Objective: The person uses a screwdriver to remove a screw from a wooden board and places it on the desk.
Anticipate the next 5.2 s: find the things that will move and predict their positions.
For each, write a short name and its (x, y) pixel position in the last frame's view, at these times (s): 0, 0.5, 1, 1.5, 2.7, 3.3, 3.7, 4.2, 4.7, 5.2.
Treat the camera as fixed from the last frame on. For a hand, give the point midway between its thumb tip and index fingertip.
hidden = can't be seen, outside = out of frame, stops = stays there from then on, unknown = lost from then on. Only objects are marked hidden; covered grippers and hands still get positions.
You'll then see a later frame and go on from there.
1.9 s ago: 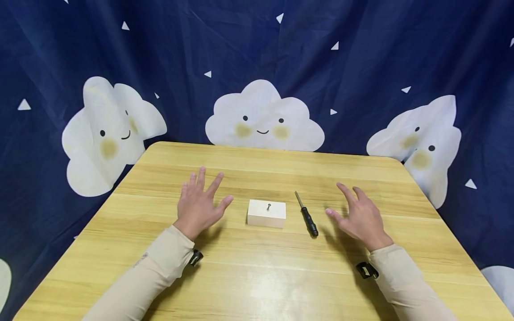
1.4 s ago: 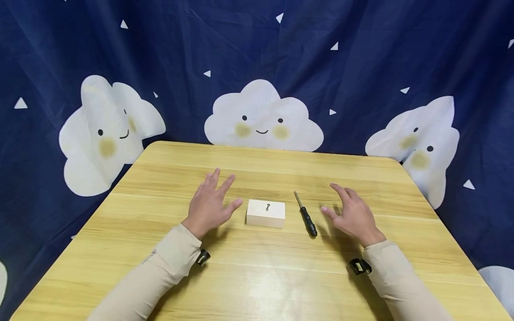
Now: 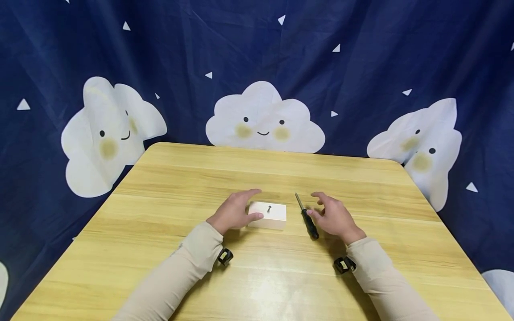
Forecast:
black-handled screwdriver: (307, 217) (307, 217) (306, 216) (306, 214) (308, 202) (309, 198) (310, 195) (311, 191) (314, 188) (312, 186)
right hand: (308, 204) (303, 209) (301, 214) (305, 211) (308, 203) (311, 195) (313, 190) (315, 183) (322, 178) (321, 175)

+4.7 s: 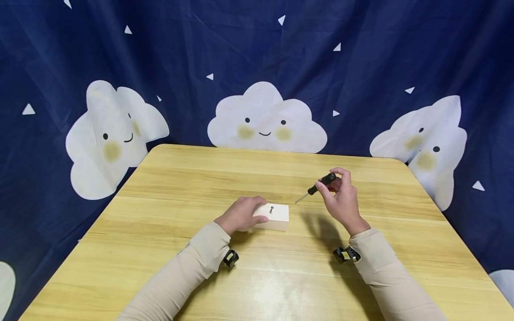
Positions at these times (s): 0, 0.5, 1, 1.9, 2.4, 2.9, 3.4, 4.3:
black-handled screwdriver: (316, 188) (314, 186) (311, 185) (301, 185) (296, 187) (293, 187) (291, 187) (283, 186)
right hand: (324, 178) (323, 175) (320, 175) (310, 174) (304, 175) (300, 175) (297, 174) (282, 175)

